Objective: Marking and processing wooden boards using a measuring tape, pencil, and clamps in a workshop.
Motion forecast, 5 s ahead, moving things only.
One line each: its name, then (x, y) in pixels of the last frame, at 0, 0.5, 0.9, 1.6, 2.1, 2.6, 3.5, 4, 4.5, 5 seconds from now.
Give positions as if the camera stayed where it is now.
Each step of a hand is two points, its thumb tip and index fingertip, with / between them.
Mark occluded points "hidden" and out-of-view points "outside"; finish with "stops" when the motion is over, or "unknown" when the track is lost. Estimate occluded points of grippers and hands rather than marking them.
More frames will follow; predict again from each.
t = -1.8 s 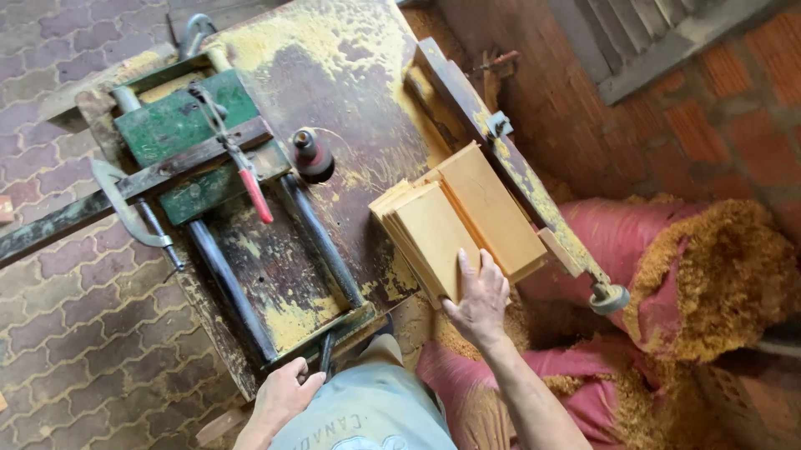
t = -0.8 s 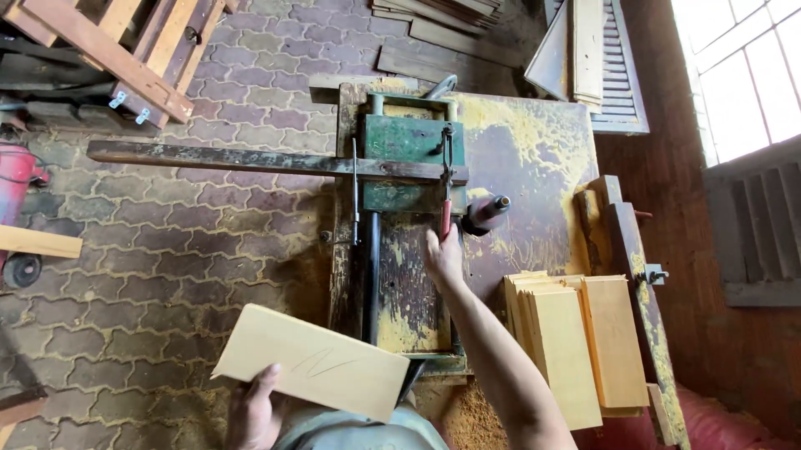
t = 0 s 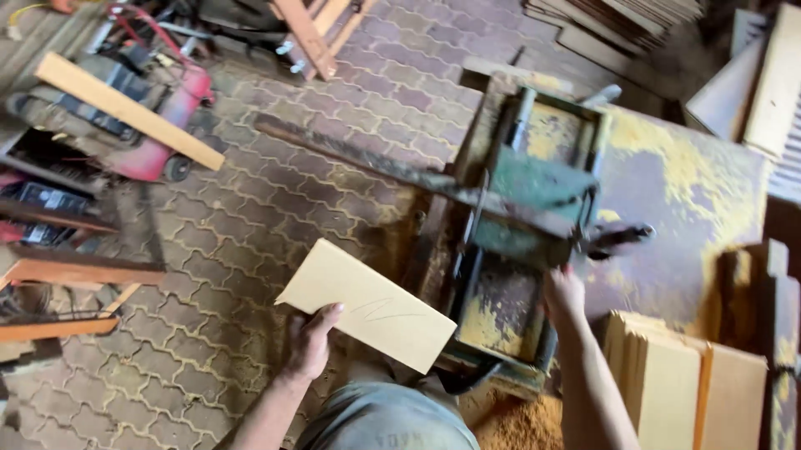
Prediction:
short pale wooden board: (367, 306) (390, 274) (420, 284) (432, 314) (508, 421) outside (632, 449) (627, 431) stops
green sliding carriage with red-handled clamp: (536, 212) (512, 288) (509, 286) (507, 284) (456, 323) stops
left hand: (335, 303)/(342, 294) (369, 261)/(373, 259) (401, 281)/(401, 270) (413, 303)/(414, 286) (478, 360)/(467, 350) (581, 391)/(572, 399) (593, 414)/(580, 391) (541, 432)/(540, 422) outside outside
right hand: (549, 260)/(546, 269) (522, 376)/(517, 381) (502, 370)/(503, 376) (503, 360)/(533, 338) outside outside outside outside outside outside

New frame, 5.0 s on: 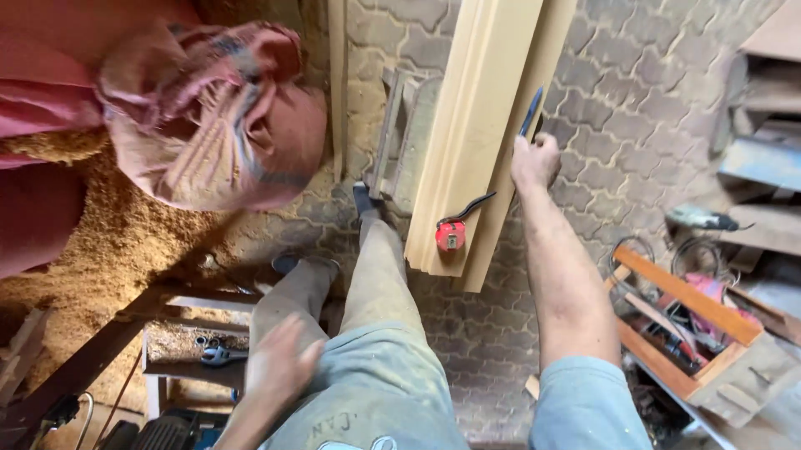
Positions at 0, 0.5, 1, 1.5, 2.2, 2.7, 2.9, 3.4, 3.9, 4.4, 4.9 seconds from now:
red tape measure: (451, 235) (432, 218) (361, 382) outside outside outside outside outside outside outside outside
blue pen: (531, 112) (530, 107) (291, 416) outside hidden outside outside outside outside outside outside
left hand: (321, 343)/(302, 320) (435, 254)/(437, 243) (382, 376)/(372, 353) outside outside outside outside outside outside stops
right hand: (521, 138)/(534, 139) (507, 147)/(513, 150) (376, 317)/(368, 307) outside outside outside outside outside outside outside outside

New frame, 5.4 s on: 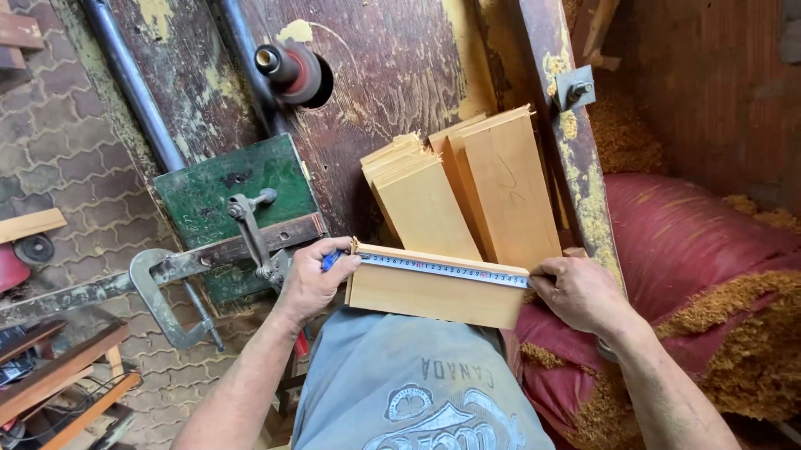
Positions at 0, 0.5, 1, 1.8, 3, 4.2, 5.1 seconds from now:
blue pen: (330, 260) (325, 254) (323, 250) (322, 257) (486, 282) (500, 283) (485, 265)
left hand: (356, 260)/(356, 247) (354, 257)/(354, 243) (352, 252)/(352, 238) (351, 256)/(351, 243) (500, 293)/(515, 273) (516, 288)/(534, 276) (508, 268)/(523, 252)

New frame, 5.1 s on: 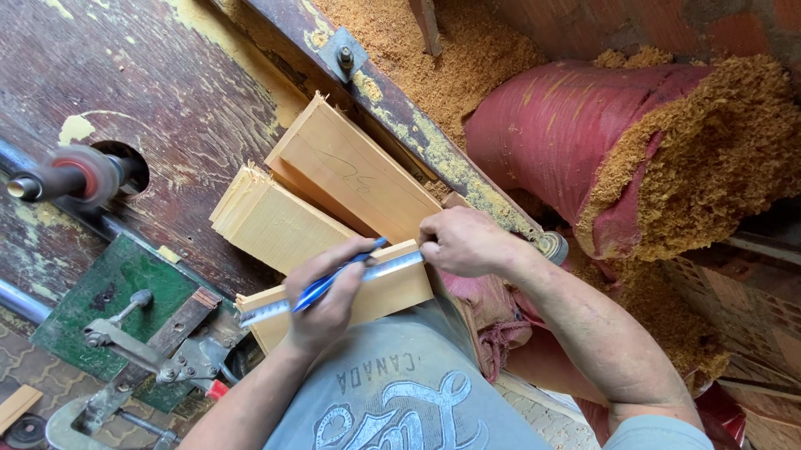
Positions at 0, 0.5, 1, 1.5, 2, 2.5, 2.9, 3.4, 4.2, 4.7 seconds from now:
red tape measure: (433, 247) (398, 199) (408, 196) stops
blue pen: (335, 276) (319, 311) (422, 363) (464, 237) (462, 233) (464, 233) (464, 239) (465, 236) (462, 239) (470, 250)
left hand: (357, 266)/(365, 244) (344, 317)/(327, 280) (454, 373)/(433, 324) (382, 329)/(363, 292) (384, 328)/(363, 295) (385, 325)/(363, 294) (386, 320)/(361, 294) (385, 319)/(361, 294) (383, 320)/(361, 295) (372, 339)/(358, 320)
right hand: (429, 245)/(429, 248) (377, 206)/(381, 188) (410, 329)/(410, 314) (445, 243)/(441, 233) (440, 241)/(440, 231) (439, 237)/(439, 229) (439, 243)/(441, 234) (438, 239)/(442, 230) (433, 244)/(438, 235) (448, 246)/(447, 229)

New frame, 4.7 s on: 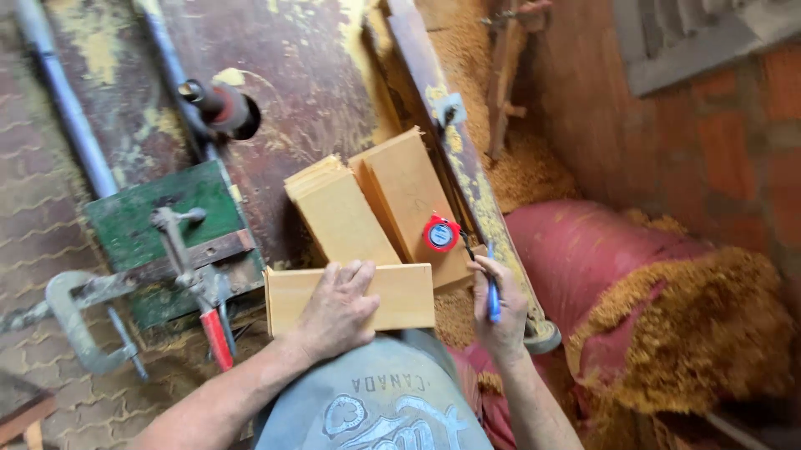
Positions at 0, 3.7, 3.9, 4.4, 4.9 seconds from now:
short pale wooden board: (350, 299) hidden (263, 337) (273, 390) (164, 410)
red tape measure: (441, 234) outside outside outside hidden
blue pen: (492, 285) outside outside outside hidden
right hand: (474, 275)/(479, 259) outside outside outside outside

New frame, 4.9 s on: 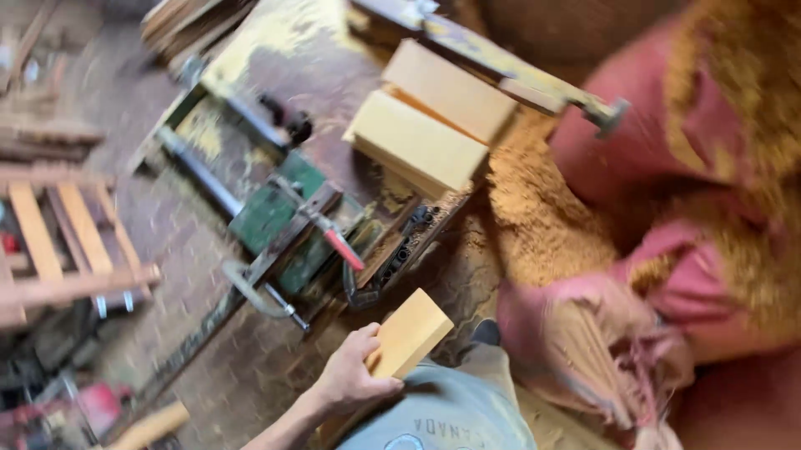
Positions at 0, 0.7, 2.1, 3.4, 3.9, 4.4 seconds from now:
short pale wooden board: (400, 344) (240, 261) (296, 207) (287, 220) (282, 222) (275, 212)
left hand: (396, 386)/(382, 342) (270, 271)/(260, 249) (302, 222)/(302, 211) (308, 245)/(290, 229) (303, 255)/(287, 224) (295, 242)/(282, 214)
right hand: (662, 413)/(672, 401) (353, 274)/(355, 266) (355, 171)/(364, 175) (316, 260)/(331, 241) (326, 261)/(326, 245) (307, 237)/(311, 207)

